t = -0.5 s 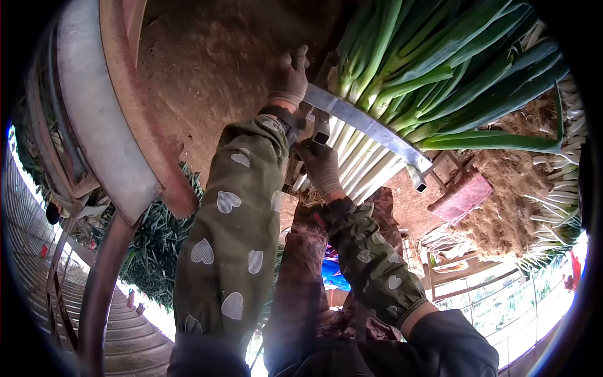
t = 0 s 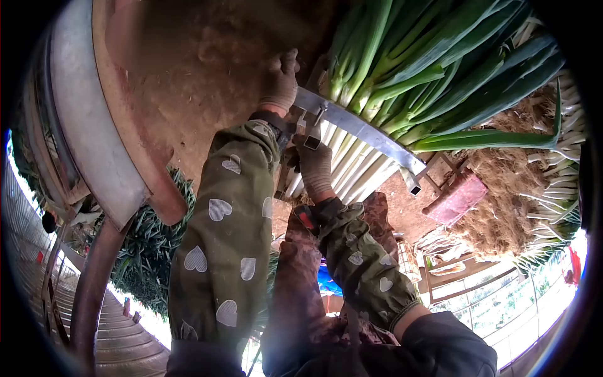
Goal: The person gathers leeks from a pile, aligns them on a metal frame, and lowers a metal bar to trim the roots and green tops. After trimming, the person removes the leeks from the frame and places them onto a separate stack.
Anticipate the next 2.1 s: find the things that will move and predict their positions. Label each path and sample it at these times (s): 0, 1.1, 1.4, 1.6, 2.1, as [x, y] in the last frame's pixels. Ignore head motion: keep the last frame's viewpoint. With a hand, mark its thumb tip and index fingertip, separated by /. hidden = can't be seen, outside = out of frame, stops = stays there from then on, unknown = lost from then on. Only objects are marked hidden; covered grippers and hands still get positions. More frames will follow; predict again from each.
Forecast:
flat metal clamp bar: [359, 126] [392, 147] stops
bundle of leeks: [394, 87] [445, 76] [448, 50] [442, 47] [442, 41]
left hand: [294, 52]/[296, 61] [469, 77]/outside [438, 38]/outside [423, 27]/outside [430, 34]/outside
right hand: [296, 139]/[294, 142] [448, 61]/[506, 72] [464, 65]/[512, 69] [455, 51]/[499, 46] [460, 49]/[501, 46]

